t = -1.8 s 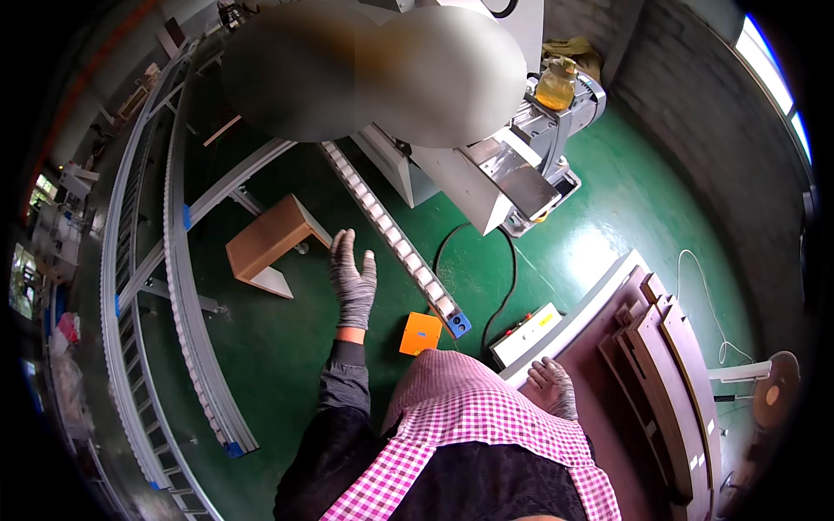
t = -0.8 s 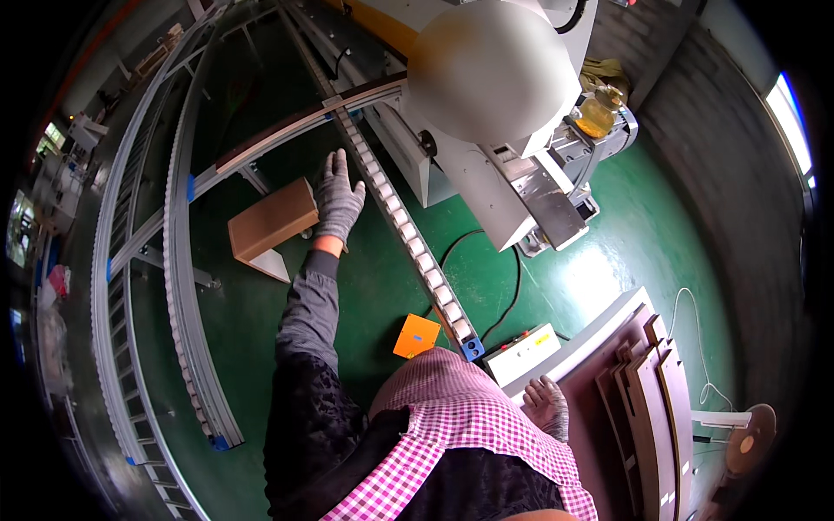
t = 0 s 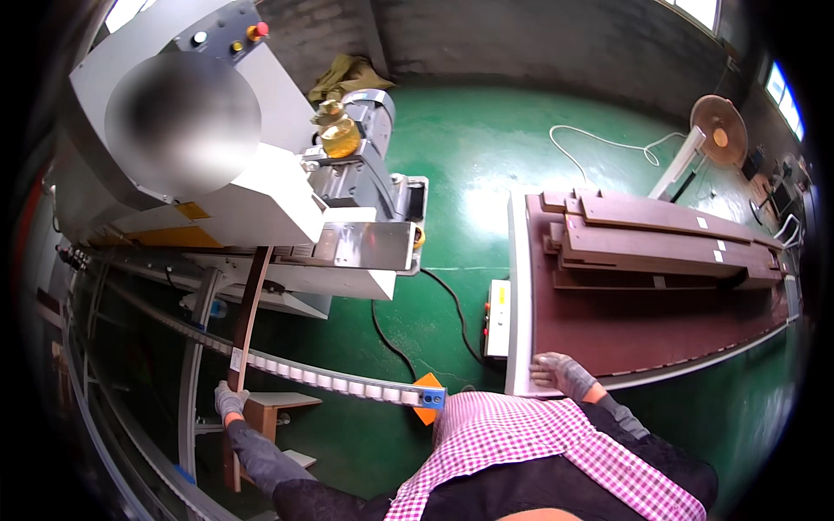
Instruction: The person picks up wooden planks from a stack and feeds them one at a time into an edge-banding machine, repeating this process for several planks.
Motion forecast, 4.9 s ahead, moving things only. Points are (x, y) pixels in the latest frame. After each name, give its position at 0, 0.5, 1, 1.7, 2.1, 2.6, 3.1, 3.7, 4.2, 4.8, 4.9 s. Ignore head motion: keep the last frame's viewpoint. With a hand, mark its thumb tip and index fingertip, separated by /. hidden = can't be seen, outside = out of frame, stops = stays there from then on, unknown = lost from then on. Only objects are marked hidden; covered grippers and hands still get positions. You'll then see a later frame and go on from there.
narrow brown wooden plank with label: (238, 358) (405, 432) (691, 319) (668, 280) (645, 284) (643, 283) (650, 280) (650, 284) (648, 282) stops
left hand: (250, 394)/(228, 384) (374, 487)/(347, 478) (543, 376)/(550, 336) (559, 286)/(562, 258) (521, 353)/(514, 339) (486, 398)/(478, 388) (546, 297)/(534, 258) (551, 292)/(545, 260) (555, 293)/(545, 257) (281, 355)/(239, 352) (263, 348)/(223, 346)
right hand: (542, 358)/(535, 359) (518, 379)/(502, 376) (615, 322)/(598, 320) (645, 286)/(638, 289) (635, 288)/(631, 290) (618, 281)/(612, 280) (619, 286)/(614, 285) (624, 288)/(619, 288) (624, 289)/(617, 287) (585, 327)/(576, 331) (572, 325)/(564, 330)

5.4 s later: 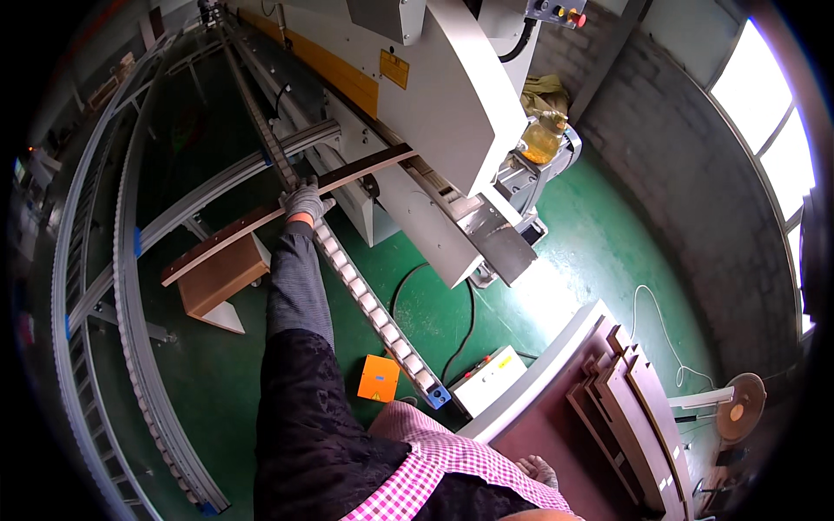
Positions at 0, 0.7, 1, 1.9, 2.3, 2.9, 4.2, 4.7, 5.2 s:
narrow brown wooden plank with label: (297, 197) (352, 358) (561, 445) (609, 451) stops
narrow brown wooden plank with label: hidden hidden hidden hidden hidden (268, 152) (268, 152) (268, 152) (290, 194)
left hand: (331, 202)/(312, 174) (343, 388)/(330, 351) (494, 455)/(522, 424) (570, 399)/(593, 385) (516, 432)/(526, 417) (450, 411)/(453, 400) (316, 304)/(299, 276) (284, 260)/(263, 226) (264, 217)/(251, 178)
right hand: (538, 456)/(530, 457) (476, 432)/(459, 415) (563, 449)/(530, 436) (615, 459)/(607, 456) (599, 449)/(589, 445) (572, 437)/(565, 429) (547, 427)/(543, 424) (554, 427)/(544, 424) (550, 428)/(546, 436)

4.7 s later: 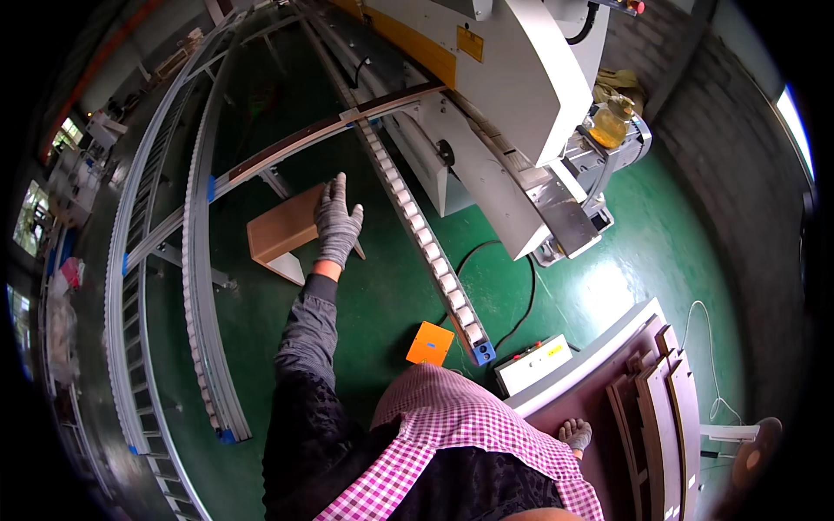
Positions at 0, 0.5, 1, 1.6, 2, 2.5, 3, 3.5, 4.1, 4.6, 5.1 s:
narrow brown wooden plank with label: (348, 116) (370, 144) (382, 177) (526, 359) (630, 454) (640, 469) (637, 471) (643, 473) (635, 454) stops
left hand: (358, 206)/(341, 172) (342, 169)/(332, 133) (340, 204)/(339, 179) (413, 355)/(420, 324) (569, 402)/(603, 385) (608, 397)/(634, 385) (545, 389)/(556, 370) (464, 368)/(465, 351) (448, 373)/(450, 366) (416, 278)/(409, 254) (393, 205)/(376, 167)
right hand: (587, 422)/(579, 417) (583, 422)/(577, 429) (573, 425)/(569, 423) (549, 406)/(534, 384) (626, 446)/(618, 435) (640, 469)/(632, 464) (607, 453)/(602, 449) (637, 439)/(630, 434) (608, 456)/(611, 451) (588, 448)/(595, 440) (578, 430)/(579, 424)

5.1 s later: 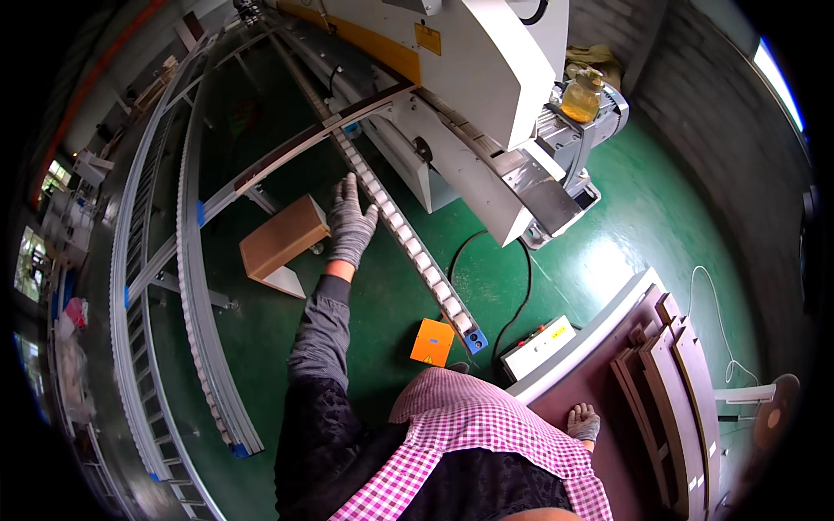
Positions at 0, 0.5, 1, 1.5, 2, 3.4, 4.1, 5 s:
narrow brown wooden plank with label: (331, 124) (337, 167) (389, 227) (638, 414) (675, 467) (665, 444) (668, 442) (660, 428)
left hand: (371, 207)/(350, 172) (335, 177)/(323, 146) (348, 267)/(337, 250) (535, 386)/(547, 361) (612, 383)/(637, 366) (599, 362)/(609, 330) (598, 363)/(614, 336) (408, 216)/(384, 185)
right hand: (588, 410)/(589, 404) (578, 413)/(575, 409) (567, 397)/(562, 393) (597, 415)/(579, 391) (657, 441)/(653, 434) (651, 440)/(645, 441) (648, 438)/(648, 436) (567, 399)/(563, 399)

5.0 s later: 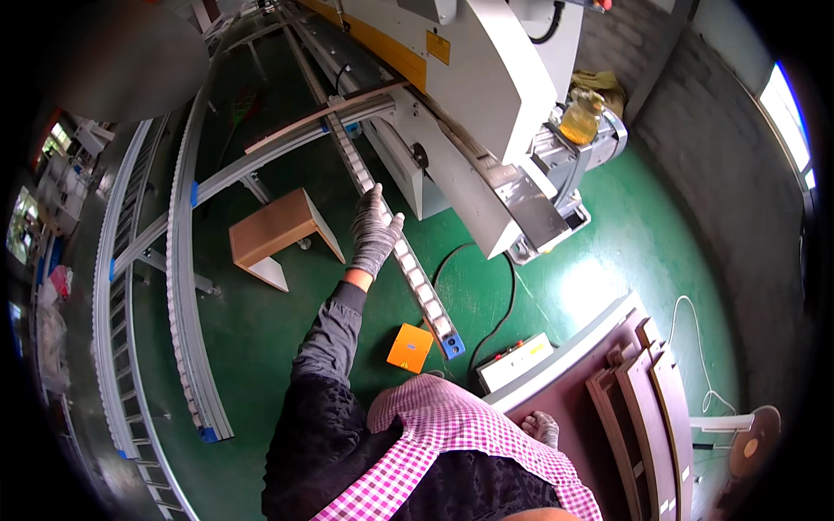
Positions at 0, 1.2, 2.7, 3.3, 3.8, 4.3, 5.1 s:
narrow brown wooden plank with label: (334, 104) (388, 191) (629, 459) (623, 446) stops
left hand: (398, 218)/(378, 185) (377, 201)/(373, 180) (579, 388)/(598, 365) (463, 381)/(469, 355) (450, 356)/(454, 333) (373, 263)/(358, 233) (353, 181)/(338, 148)
right hand: (540, 414)/(537, 413) (526, 408)/(521, 412) (616, 448)/(610, 444) (619, 453)/(620, 440) (548, 413)/(546, 407) (537, 406)/(536, 403) (538, 412)/(538, 413)

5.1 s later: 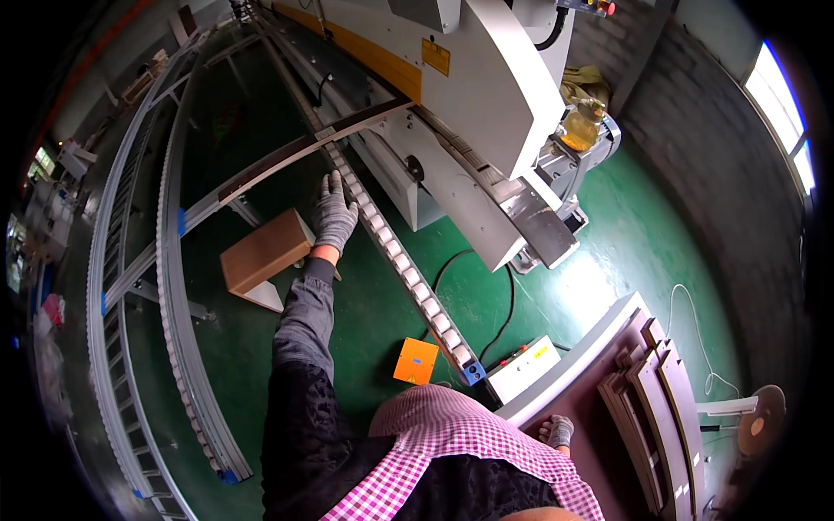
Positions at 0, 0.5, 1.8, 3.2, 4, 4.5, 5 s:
narrow brown wooden plank with label: (323, 134) (316, 186) (654, 462) (640, 439) stops
left hand: (351, 204)/(334, 170) (319, 198)/(304, 169) (594, 399)/(623, 379) (499, 362)/(502, 343) (379, 252)/(352, 217) (376, 224)/(351, 186) (376, 189)/(351, 156)
right hand: (552, 417)/(551, 418) (546, 419)/(545, 420) (648, 456)/(644, 452) (559, 426)/(555, 424) stops

